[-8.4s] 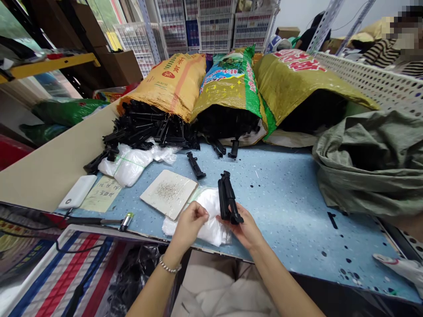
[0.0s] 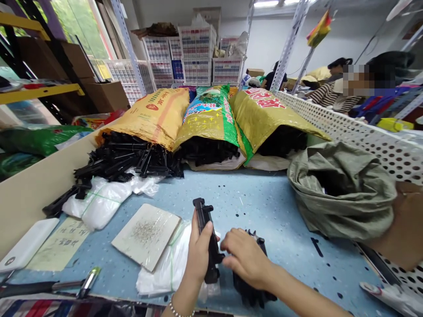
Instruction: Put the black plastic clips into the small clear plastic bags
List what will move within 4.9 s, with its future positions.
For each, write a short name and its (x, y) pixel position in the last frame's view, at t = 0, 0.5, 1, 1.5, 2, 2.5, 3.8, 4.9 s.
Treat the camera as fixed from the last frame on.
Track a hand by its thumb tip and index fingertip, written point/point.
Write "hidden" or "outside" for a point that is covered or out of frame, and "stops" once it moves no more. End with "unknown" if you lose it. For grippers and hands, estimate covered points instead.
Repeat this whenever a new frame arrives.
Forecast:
black plastic clip: hidden hidden (227, 172) (225, 234) (217, 240) (233, 250) hidden hidden
left hand: (213, 222)/(202, 210) (228, 247)/(221, 234) (218, 230)/(215, 220) (223, 225)/(221, 217) (214, 216)/(216, 217) (234, 244)/(224, 230) (219, 232)/(217, 225) (201, 264)/(199, 271)
right hand: (223, 253)/(222, 252) (223, 168)/(221, 165) (227, 170)/(229, 178) (235, 219)/(232, 214) (230, 273)/(231, 270) (222, 166)/(224, 164) (236, 289)/(238, 291) (240, 282)/(232, 274)

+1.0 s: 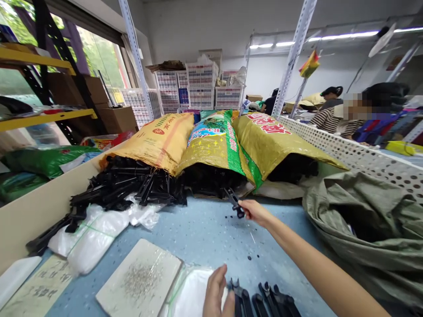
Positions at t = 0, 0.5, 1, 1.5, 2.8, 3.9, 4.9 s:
black plastic clip: (235, 203) (239, 299) (229, 306) (247, 316) hidden hidden hidden
left hand: (228, 286)/(223, 267) (237, 287)/(231, 269) (223, 271)/(225, 267) (249, 308)/(234, 282) (231, 296)/(226, 279) outside outside
right hand: (235, 201)/(237, 210) (251, 278)/(246, 265) outside (228, 195)/(231, 192) outside outside outside

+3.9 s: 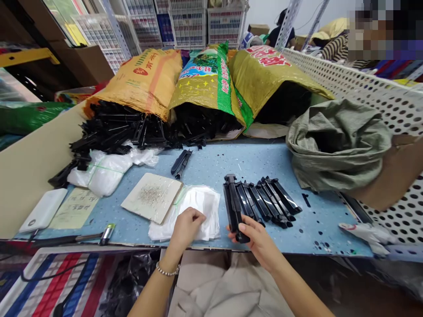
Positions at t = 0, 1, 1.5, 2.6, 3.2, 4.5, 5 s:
bunch of black plastic clips: (235, 208) (222, 212) (222, 225) hidden hidden hidden hidden
small clear plastic bag: (206, 214) (196, 214) (196, 210) hidden hidden hidden hidden
bunch of black plastic clips: hidden (239, 201) (239, 201) (238, 202) (241, 203) (216, 193) (213, 191)
left hand: (204, 217)/(203, 222) (187, 214)/(186, 220) (185, 213)/(189, 211) unknown
right hand: (238, 225)/(231, 222) (230, 226)/(219, 231) (235, 235)/(217, 248) (246, 209)/(247, 201) (243, 211)/(239, 211) (220, 200)/(217, 202) (216, 199)/(214, 201)

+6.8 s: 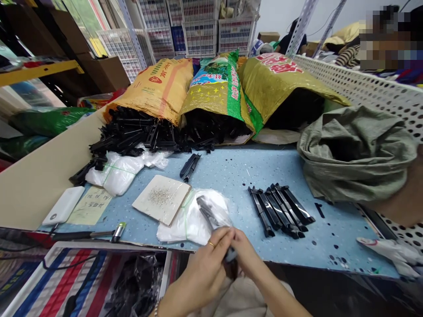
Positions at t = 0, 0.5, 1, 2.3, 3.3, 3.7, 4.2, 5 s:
bunch of black plastic clips: (214, 224) (145, 272) hidden hidden hidden hidden hidden hidden
small clear plastic bag: (215, 218) (145, 271) hidden hidden hidden hidden hidden hidden
bunch of black plastic clips: (262, 211) (260, 210) (257, 218) (236, 212) (229, 211) (230, 211) (245, 208) (263, 248)
small clear plastic bag: hidden hidden hidden (214, 220) (214, 224) (217, 223) (217, 211) (241, 210)
left hand: (218, 266)/(236, 230) (147, 297)/(155, 289) (218, 217)/(222, 219) (216, 216)/(213, 219) (212, 214)/(210, 219) (215, 211)/(213, 218) (209, 217)/(209, 216) (229, 226)/(236, 204)
right hand: (221, 232)/(220, 236) (270, 217)/(268, 206) (260, 224)/(256, 219) (235, 222)/(231, 222) (229, 221)/(224, 219) (229, 223)/(227, 224) (246, 216)/(242, 217) (266, 260)/(253, 260)

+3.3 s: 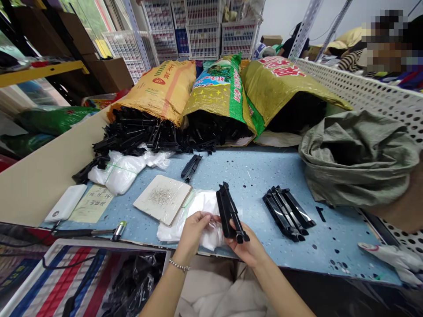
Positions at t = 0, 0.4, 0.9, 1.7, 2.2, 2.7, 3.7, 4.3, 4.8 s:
bunch of black plastic clips: (231, 212) (232, 212) (247, 210) (265, 250) (274, 233) (270, 233) hidden hidden hidden
small clear plastic bag: (215, 225) (218, 224) (218, 212) (242, 212) (241, 210) (242, 199) hidden hidden hidden
small clear plastic bag: hidden hidden hidden (279, 207) (279, 207) (279, 207) (279, 207) (264, 205) (217, 214)
bunch of black plastic clips: hidden hidden hidden (285, 213) (285, 213) (285, 213) (285, 213) (275, 205) (266, 203)
left hand: (213, 215)/(211, 219) (216, 211)/(214, 219) (210, 217)/(210, 216) (229, 228)/(237, 205) (223, 222)/(233, 215) (236, 224)/(233, 200) unknown
right hand: (230, 222)/(225, 220) (230, 224)/(228, 225) (247, 218)/(243, 218) (267, 262)/(253, 262) (278, 249)/(258, 239) (272, 247)/(255, 244) (263, 219)/(258, 212) (274, 221)/(273, 211) (269, 214)/(269, 204)

